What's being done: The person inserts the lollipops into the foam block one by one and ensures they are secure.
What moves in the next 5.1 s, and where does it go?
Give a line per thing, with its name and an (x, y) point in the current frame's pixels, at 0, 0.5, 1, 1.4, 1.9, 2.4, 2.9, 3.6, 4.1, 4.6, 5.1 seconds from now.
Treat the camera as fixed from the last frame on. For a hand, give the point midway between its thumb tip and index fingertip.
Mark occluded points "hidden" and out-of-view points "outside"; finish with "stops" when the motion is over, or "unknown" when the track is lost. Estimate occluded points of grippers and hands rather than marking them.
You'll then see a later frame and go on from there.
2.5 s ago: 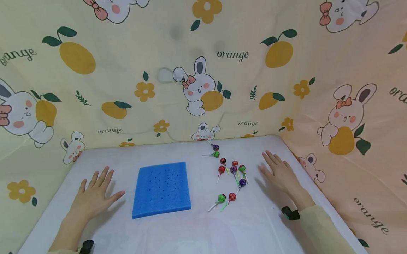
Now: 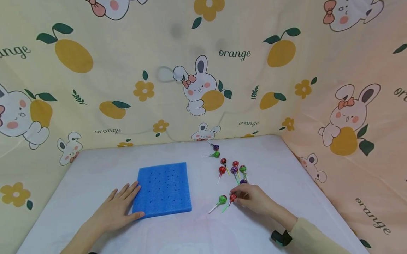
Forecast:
red lollipop with green stick: (233, 198) (233, 198) (235, 197) (237, 192) (227, 181) (210, 172) (195, 165) (174, 161) (162, 160) (154, 162) (152, 163)
right hand: (236, 196) (234, 196) (236, 197) (238, 192) (228, 181) (211, 172) (196, 166) (176, 159) (164, 159) (156, 161) (153, 163)

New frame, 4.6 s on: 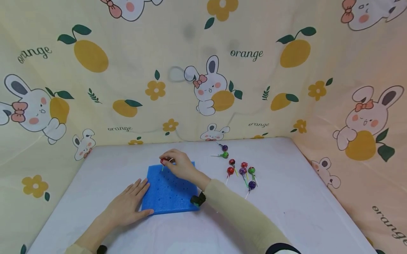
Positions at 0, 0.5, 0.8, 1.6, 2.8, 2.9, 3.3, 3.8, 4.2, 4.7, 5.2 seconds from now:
right hand: (165, 160) (163, 161) (162, 162) (159, 165) (170, 159) (174, 158) (192, 161) (214, 173) (228, 189) (237, 199) (234, 200)

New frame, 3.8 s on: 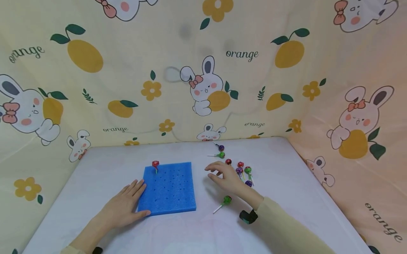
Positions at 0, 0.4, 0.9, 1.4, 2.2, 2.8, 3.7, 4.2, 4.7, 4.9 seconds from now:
green lollipop with white stick: (227, 200) (227, 200) (227, 200) (227, 200) (225, 197) (221, 189) (205, 172) (195, 163) (182, 159) (178, 158)
right hand: (211, 173) (225, 189) (233, 199) (231, 199) (229, 196) (222, 188) (205, 171) (197, 161) (185, 157) (180, 157)

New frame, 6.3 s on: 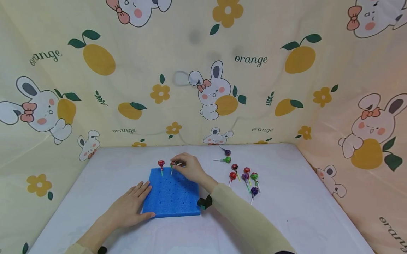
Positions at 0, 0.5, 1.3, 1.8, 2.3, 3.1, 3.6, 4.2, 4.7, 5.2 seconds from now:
right hand: (176, 163) (173, 166) (173, 165) (180, 166) (193, 167) (227, 171) (236, 174) stops

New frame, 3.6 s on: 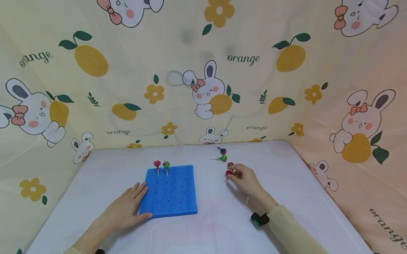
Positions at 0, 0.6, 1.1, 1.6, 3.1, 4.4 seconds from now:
red lollipop with white stick: (229, 174) (229, 173) (228, 172) (227, 173) (215, 162) (183, 160)
right hand: (231, 172) (231, 172) (230, 172) (229, 173) (216, 162) (186, 160)

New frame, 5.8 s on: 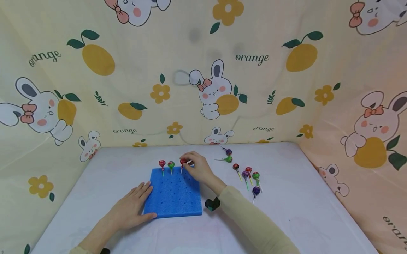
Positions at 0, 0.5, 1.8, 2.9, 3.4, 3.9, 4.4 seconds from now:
right hand: (186, 161) (185, 162) (182, 162) (217, 155) (231, 153) (232, 154) (231, 157)

